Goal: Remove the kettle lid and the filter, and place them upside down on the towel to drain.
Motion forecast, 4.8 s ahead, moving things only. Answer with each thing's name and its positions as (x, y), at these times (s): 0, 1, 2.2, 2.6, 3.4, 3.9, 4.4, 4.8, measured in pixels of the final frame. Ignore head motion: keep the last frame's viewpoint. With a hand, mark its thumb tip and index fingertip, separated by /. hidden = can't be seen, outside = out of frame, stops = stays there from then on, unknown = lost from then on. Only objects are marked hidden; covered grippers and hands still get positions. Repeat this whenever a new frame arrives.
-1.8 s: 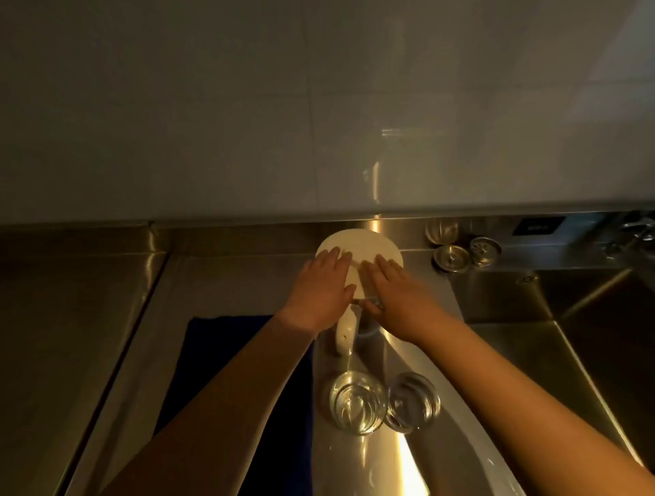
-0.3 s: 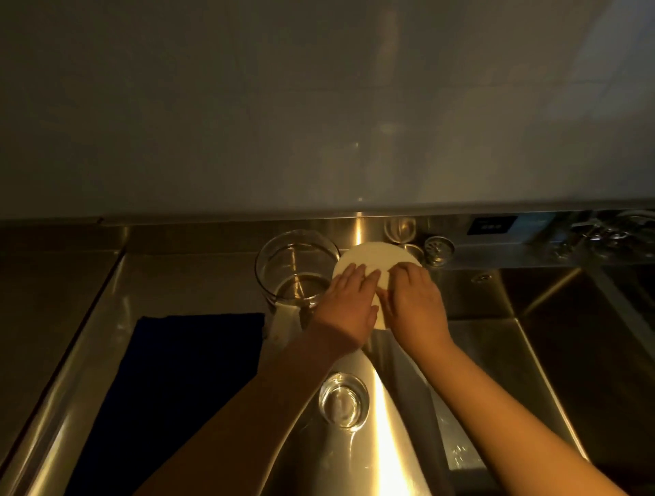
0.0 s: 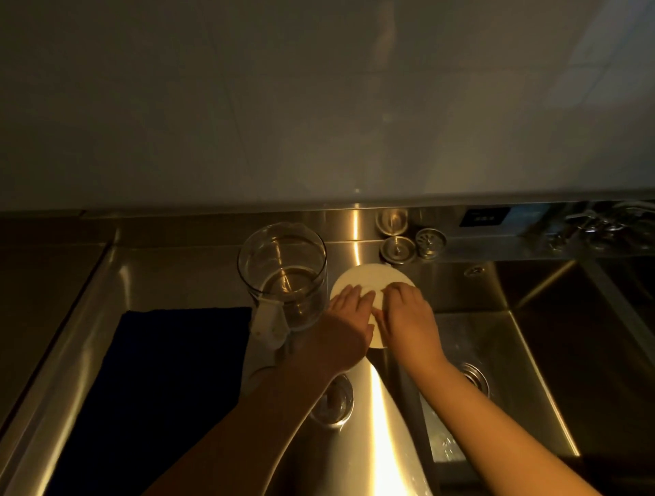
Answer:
round cream kettle lid: (372, 304) (361, 316) (366, 316) stops
glass kettle with cream base and handle: (285, 278) (285, 278) (280, 277) (279, 276) (179, 290) (155, 298) (153, 302) (149, 310)
left hand: (369, 323)/(369, 293) (356, 325)/(357, 298) (304, 301)/(306, 273) (293, 296)/(299, 274) (195, 300)/(205, 290) (151, 308)/(166, 301) (140, 324)/(145, 274) (143, 329)/(126, 275)
right hand: (375, 312)/(386, 294) (360, 326)/(365, 302) (302, 314)/(304, 275) (304, 311)/(302, 275) (182, 316)/(185, 268) (166, 340)/(146, 278) (164, 338)/(163, 276) (154, 340)/(140, 285)

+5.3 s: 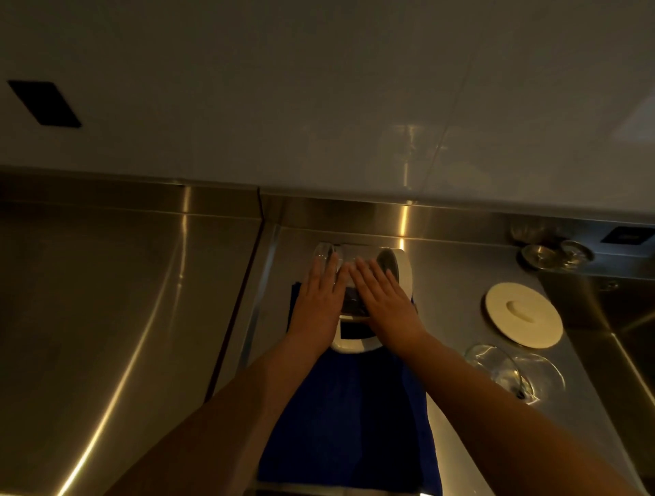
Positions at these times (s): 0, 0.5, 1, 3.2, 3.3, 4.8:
glass kettle with cream base and handle: (358, 286) (360, 292) (361, 291) (330, 279) (328, 279) (322, 277)
left hand: (340, 307)/(343, 257) (357, 321)/(367, 259) (360, 323)/(368, 255) (351, 311)/(338, 238) (348, 311)/(337, 237) (340, 293)/(322, 257)
right hand: (362, 310)/(356, 265) (375, 325)/(394, 276) (379, 337)/(417, 299) unknown

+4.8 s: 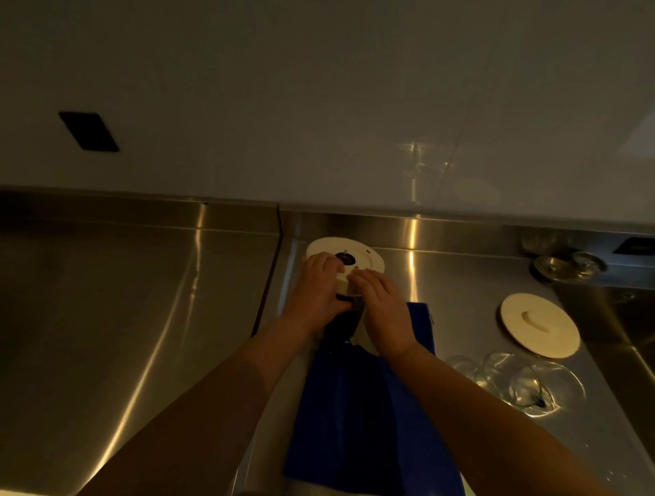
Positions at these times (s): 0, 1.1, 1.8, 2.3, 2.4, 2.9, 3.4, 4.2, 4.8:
glass kettle with cream base and handle: (343, 287) (402, 304) (394, 301) (400, 304) (399, 304) (389, 298) (370, 300) (376, 288) (375, 290)
left hand: (361, 302)/(343, 268) (417, 324)/(402, 298) (341, 317)/(346, 300) (347, 308)/(355, 291) (348, 314)/(355, 295) (329, 315)/(327, 296) (305, 313)/(304, 298) (375, 300)/(383, 267) (368, 310)/(383, 266)
right hand: (356, 309)/(354, 276) (412, 335)/(412, 303) (409, 338)/(400, 296) (412, 330)/(404, 301) (410, 330)/(405, 301) (401, 323)/(394, 293) (377, 333)/(371, 294) (410, 318)/(387, 281) (382, 326)/(391, 283)

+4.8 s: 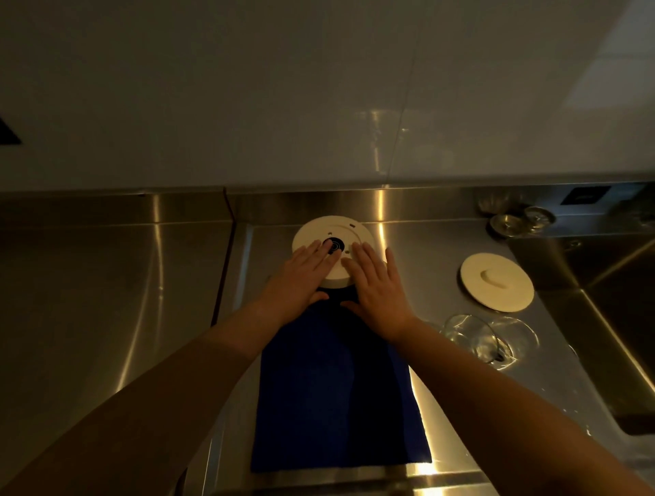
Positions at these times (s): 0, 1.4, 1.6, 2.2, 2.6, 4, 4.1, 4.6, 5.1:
clear glass cup: (469, 337) (469, 337) (469, 337) (469, 337) (481, 355) (388, 344) (377, 344) (357, 354) (337, 361)
left hand: (328, 290)/(337, 243) (345, 278)/(336, 234) (368, 289)/(359, 245) (471, 342)/(461, 296) (483, 357)/(464, 310) (400, 363)/(386, 318) (388, 365)/(375, 319) (360, 373)/(357, 307) (335, 376)/(343, 315)
right hand: (344, 304)/(348, 259) (343, 293)/(345, 253) (363, 305)/(367, 257) (463, 354)/(464, 301) (472, 371)/(466, 315) (390, 363)/(378, 317) (378, 366)/(367, 318) (350, 378)/(353, 320) (337, 380)/(340, 329)

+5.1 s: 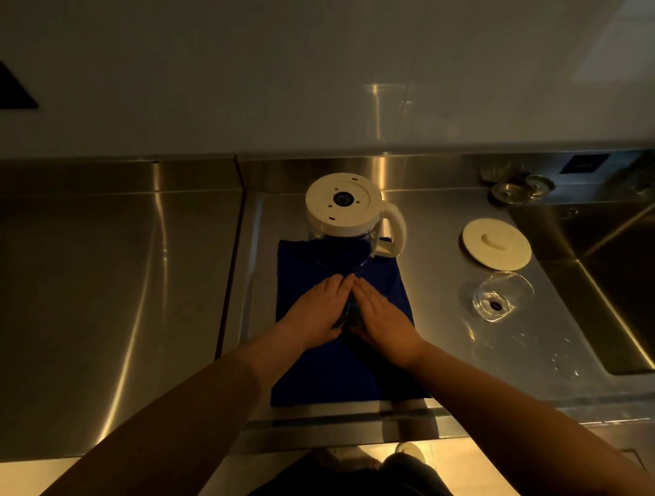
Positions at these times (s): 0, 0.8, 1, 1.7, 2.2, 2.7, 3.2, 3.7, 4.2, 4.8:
clear glass cup: (349, 308) (350, 308) (351, 308) (367, 302) (355, 301) (351, 288) (350, 287) (346, 296) (350, 299) (360, 303)
left hand: (347, 323)/(354, 268) (339, 322)/(346, 275) (338, 319)/(348, 272) (353, 308)/(363, 266) (341, 317)/(348, 272) (346, 313)/(339, 262) (351, 306)/(350, 257) (347, 306)/(355, 268) (360, 304)/(359, 265) (370, 307)/(370, 262)
right hand: (349, 326)/(351, 280) (364, 326)/(351, 293) (371, 326)/(356, 291) (390, 312)/(372, 289) (382, 321)/(358, 297) (362, 319)/(341, 282) (359, 320)/(339, 288) (368, 325)/(343, 295) (363, 307)/(344, 287) (369, 312)/(356, 288)

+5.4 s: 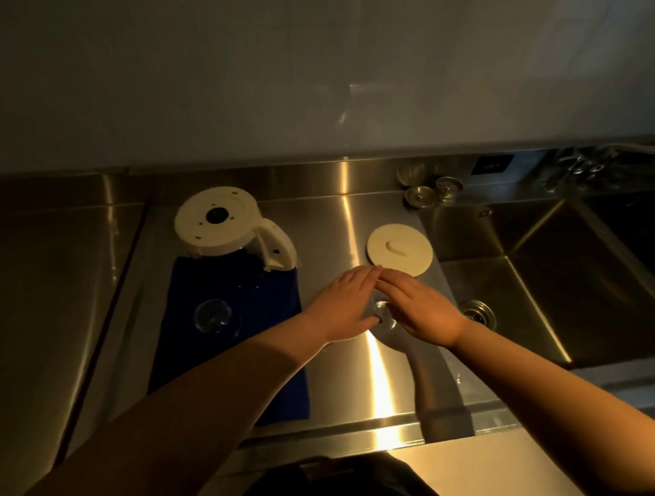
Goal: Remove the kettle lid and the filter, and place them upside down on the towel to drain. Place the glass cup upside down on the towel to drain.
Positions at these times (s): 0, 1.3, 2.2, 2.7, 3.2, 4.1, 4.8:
round cream kettle lid: (399, 250) (397, 251) (362, 236) (83, 354) outside outside outside
clear glass filter cup: (385, 310) (388, 293) (301, 305) outside outside outside outside
left hand: (381, 313)/(381, 261) (404, 311)/(394, 271) (317, 322)/(311, 274) outside outside outside outside
right hand: (387, 308)/(374, 277) (403, 278)/(385, 247) (367, 273)/(344, 234) (110, 404)/(41, 366) outside outside outside

